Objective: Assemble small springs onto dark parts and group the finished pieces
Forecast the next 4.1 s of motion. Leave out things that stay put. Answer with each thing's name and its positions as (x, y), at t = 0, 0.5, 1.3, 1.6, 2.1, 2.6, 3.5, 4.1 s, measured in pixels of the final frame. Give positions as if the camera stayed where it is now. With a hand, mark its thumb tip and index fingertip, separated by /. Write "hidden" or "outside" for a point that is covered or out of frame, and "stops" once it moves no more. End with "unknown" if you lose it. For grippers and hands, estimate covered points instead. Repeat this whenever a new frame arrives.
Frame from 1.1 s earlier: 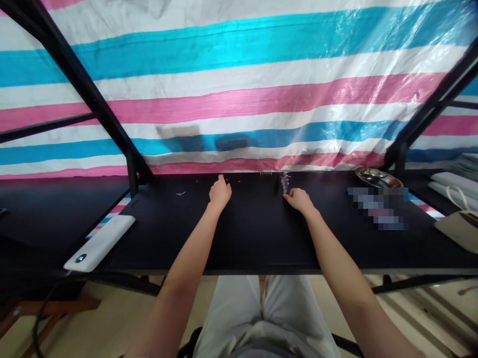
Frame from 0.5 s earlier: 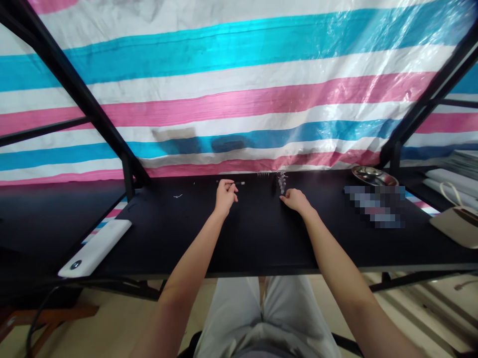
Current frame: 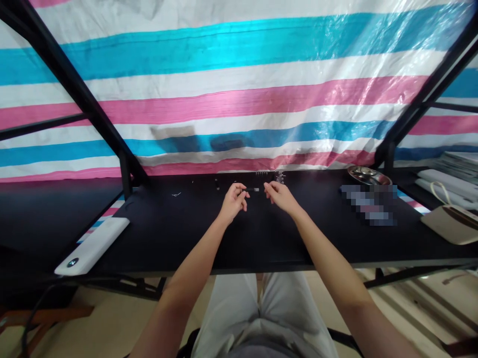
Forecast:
small dark cylindrical part: (245, 190) (247, 193) (246, 192) (246, 193) (245, 193) (252, 199) (248, 194) (249, 195)
small silver spring: (256, 189) (258, 193) (256, 193) (256, 194) (259, 190) (266, 189) (277, 188) (276, 189)
left hand: (247, 192)/(244, 189) (251, 195)/(248, 192) (248, 192)/(245, 190) (250, 194)/(247, 192) (249, 195)/(247, 193) (250, 200)/(254, 196) (249, 198)/(251, 192) (251, 200)/(252, 192)
right hand: (265, 184)/(267, 194) (260, 188)/(260, 199) (259, 196)/(261, 196) (257, 197)/(256, 195) (260, 199)/(258, 197) (253, 208)/(253, 207) (274, 193)/(274, 193) (273, 193)/(274, 193)

